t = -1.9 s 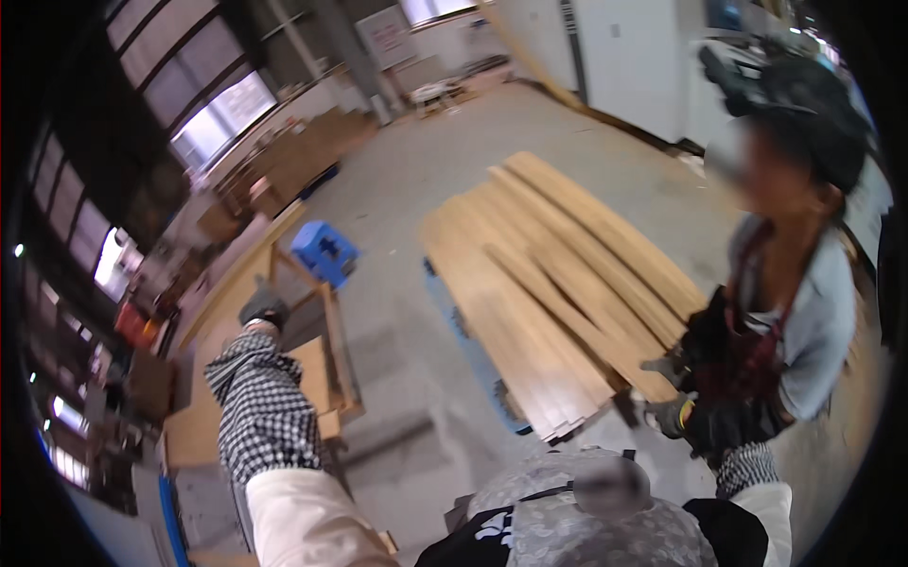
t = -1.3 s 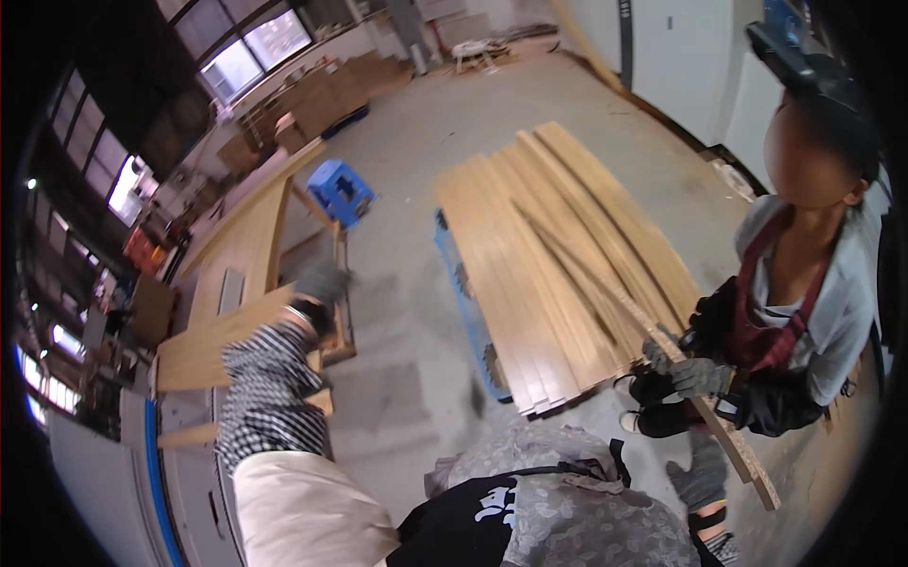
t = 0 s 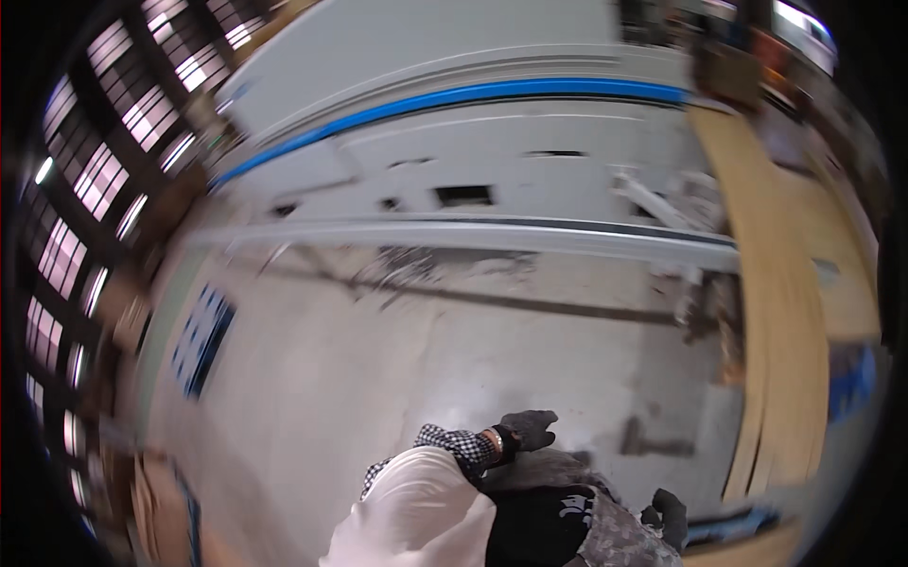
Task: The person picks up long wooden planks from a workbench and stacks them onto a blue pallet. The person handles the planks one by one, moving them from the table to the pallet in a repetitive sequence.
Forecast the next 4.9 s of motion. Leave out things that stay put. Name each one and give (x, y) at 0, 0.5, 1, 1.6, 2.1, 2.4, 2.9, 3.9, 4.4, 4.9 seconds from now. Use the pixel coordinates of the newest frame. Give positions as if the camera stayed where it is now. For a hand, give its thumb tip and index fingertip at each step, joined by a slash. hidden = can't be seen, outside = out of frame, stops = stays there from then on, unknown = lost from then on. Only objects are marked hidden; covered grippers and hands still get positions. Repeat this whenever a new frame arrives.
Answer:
bundle of long wooden planks: (792, 281) (792, 281) (792, 281) (792, 281) (792, 281) (791, 336) (795, 323) (821, 323) (836, 363) (832, 340)
left hand: (553, 435)/(554, 415) (527, 506)/(519, 498) (656, 455)/(652, 450) (729, 467)/(724, 466) (715, 486)/(709, 476) (714, 502)/(701, 489) (721, 504)/(711, 497) (813, 465)/(811, 442) (860, 408)/(855, 404) (853, 409)/(846, 412)
right hand: (651, 505)/(658, 492) (645, 498)/(638, 482) outside/(664, 564) outside (808, 495)/(810, 485) (810, 490)/(807, 476) (805, 490)/(797, 477) (826, 487)/(819, 473) unknown

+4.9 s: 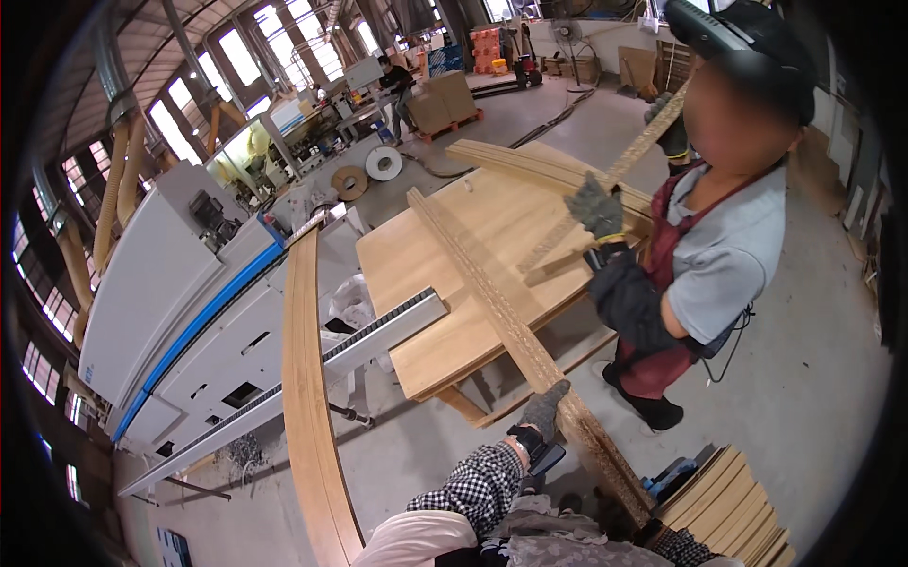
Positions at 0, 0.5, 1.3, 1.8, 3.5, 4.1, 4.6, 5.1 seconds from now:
bundle of long wooden planks: (511, 326) (503, 327) (506, 295) (505, 287) (515, 275) (531, 299) (539, 302) (538, 307)
bundle of long wooden planks: (305, 397) (305, 397) (305, 397) (305, 397) (305, 397) (305, 397) (305, 397) (305, 328)
left hand: (563, 383)/(566, 385) (555, 398)/(558, 398) (549, 359)/(553, 367) (545, 355)/(552, 363) (532, 444)/(541, 439) (530, 458)/(534, 452) (510, 482)/(514, 474) (431, 513)/(429, 504)
right hand: (609, 505)/(599, 493) (617, 499)/(614, 485) (651, 464)/(631, 462) (620, 441)/(632, 438) (607, 441)/(622, 418) (611, 485)/(646, 458) (628, 473)/(641, 458) (608, 503)/(613, 497)

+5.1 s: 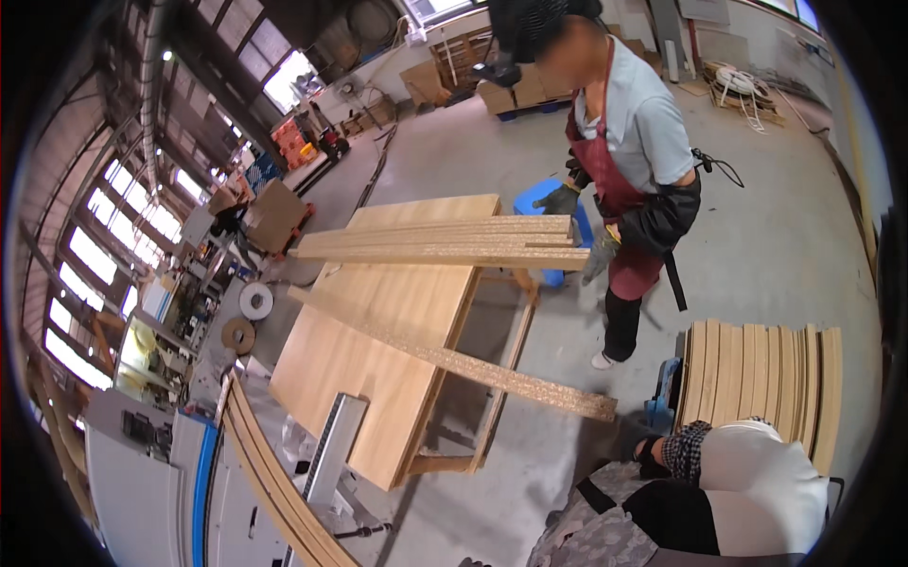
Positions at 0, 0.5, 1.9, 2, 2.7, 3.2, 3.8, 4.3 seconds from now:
bundle of long wooden planks: (270, 485) outside (312, 548) (320, 542) (367, 494) (322, 459) (343, 413) (370, 398)
left hand: (475, 565)/(470, 559) outside outside outside (404, 520)/(415, 493) (435, 466)/(454, 451) (451, 415)/(461, 408) (466, 405)/(471, 404)
right hand: (619, 454)/(620, 446) outside outside/(455, 553) outside/(456, 552) (611, 533)/(586, 509) (641, 496)/(625, 492) (628, 488)/(618, 487) (627, 441)/(618, 451)

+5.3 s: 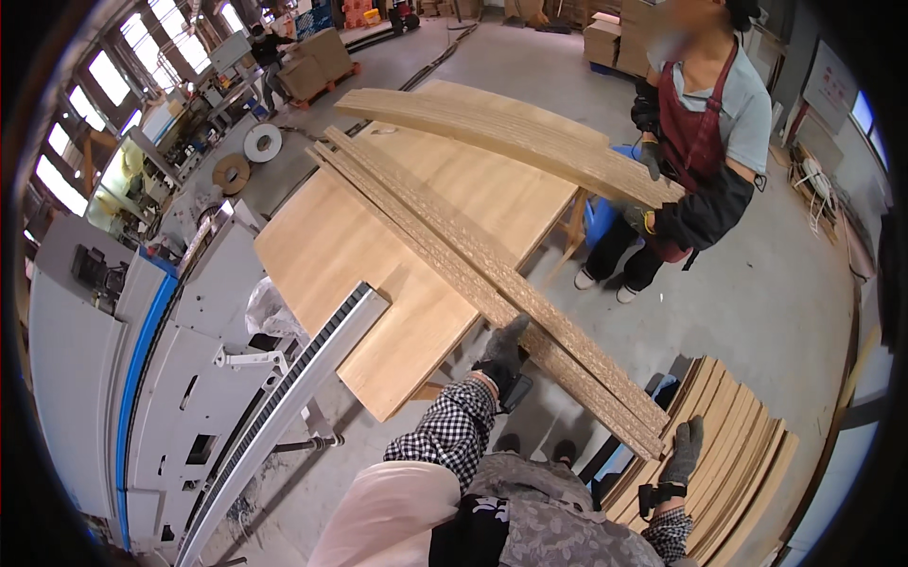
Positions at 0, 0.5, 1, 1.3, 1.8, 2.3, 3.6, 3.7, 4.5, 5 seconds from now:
bundle of long wooden planks: (497, 272) (466, 250) (438, 229) (438, 232) (480, 285) (502, 298) (485, 273) (480, 276) (436, 256) (450, 265)
bundle of long wooden planks: (475, 291) (447, 274) (423, 244) (422, 242) (481, 283) (513, 305) (480, 278) (476, 281) (423, 274) (438, 285)
left hand: (523, 316)/(530, 311) (509, 327)/(482, 312) (450, 267)/(468, 235) (451, 275)/(481, 239) (437, 272)/(461, 235) (424, 285)/(461, 235) (475, 285)/(489, 244) (475, 285)/(490, 244) (500, 305)/(516, 281) (531, 329)/(549, 297)
right hand: (683, 427)/(696, 417) (564, 397)/(588, 342) (578, 390)/(596, 353) (589, 384)/(603, 336) (586, 349)/(597, 305) (685, 379)/(690, 369) (654, 332)/(666, 316) (621, 338)/(636, 306) (607, 384)/(622, 343) (567, 368)/(588, 320)

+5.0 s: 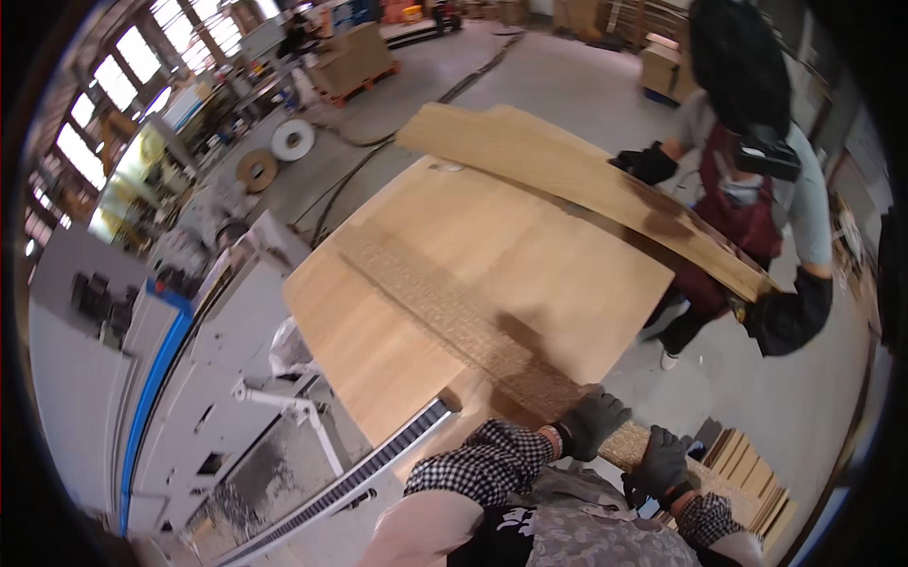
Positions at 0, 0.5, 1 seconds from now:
bundle of long wooden planks: (518, 357) (520, 373) (535, 380)
bundle of long wooden planks: (504, 380) (506, 392) (521, 398)

